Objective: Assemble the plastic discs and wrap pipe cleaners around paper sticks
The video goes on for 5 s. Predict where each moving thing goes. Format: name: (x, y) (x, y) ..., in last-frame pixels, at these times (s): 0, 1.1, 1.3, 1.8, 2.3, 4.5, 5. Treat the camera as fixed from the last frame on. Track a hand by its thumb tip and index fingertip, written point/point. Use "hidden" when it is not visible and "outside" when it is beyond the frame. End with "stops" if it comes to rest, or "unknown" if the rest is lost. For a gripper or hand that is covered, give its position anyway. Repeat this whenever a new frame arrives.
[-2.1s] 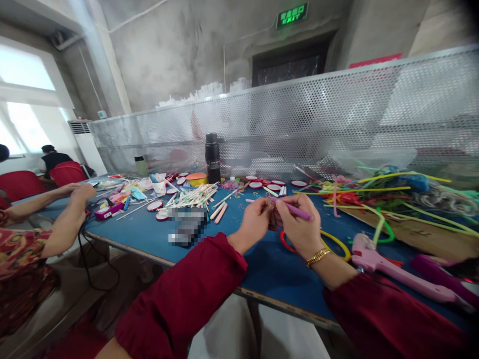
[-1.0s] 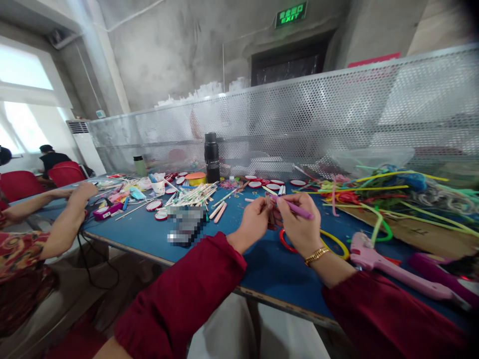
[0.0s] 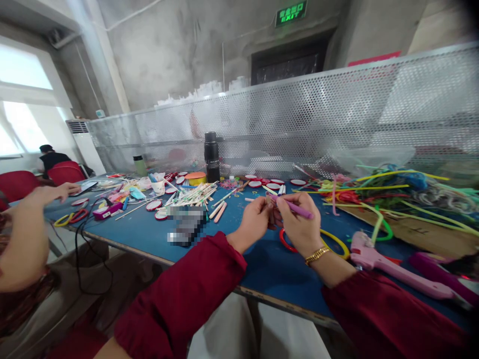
purple pen-shaped craft tool: (295, 208) (289, 212) (290, 210) (289, 207) (288, 207) (279, 213) (282, 214)
left hand: (278, 201)/(274, 209) (273, 201)/(271, 208) (274, 203)/(272, 209) (271, 199)/(273, 203) (269, 198)/(269, 201) unknown
right hand: (278, 199)/(283, 202) (273, 204)/(275, 201) (275, 201)/(279, 200) (277, 200)/(277, 195) (278, 201)/(275, 190) (264, 208)/(265, 200) (265, 207)/(267, 199)

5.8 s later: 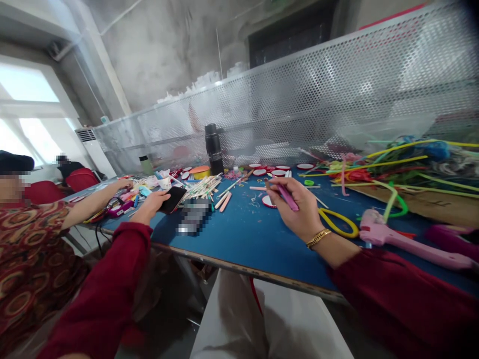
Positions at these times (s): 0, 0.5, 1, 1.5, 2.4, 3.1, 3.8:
purple pen-shaped craft tool: (286, 195) (282, 197) (285, 190) (285, 189) (292, 187) (302, 184) (295, 197)
left hand: (174, 196)/(171, 195) (191, 184)/(192, 182) (273, 187)/(276, 184) (270, 187)/(269, 192) (218, 189)/(218, 191) (273, 185)/(271, 192) (280, 197)/(277, 193)
right hand: (270, 191)/(270, 183) (267, 193)/(269, 184) (272, 190)/(275, 181) (275, 188)/(278, 182) (281, 184)/(281, 179) (297, 176)/(285, 175) (282, 192)/(282, 192)

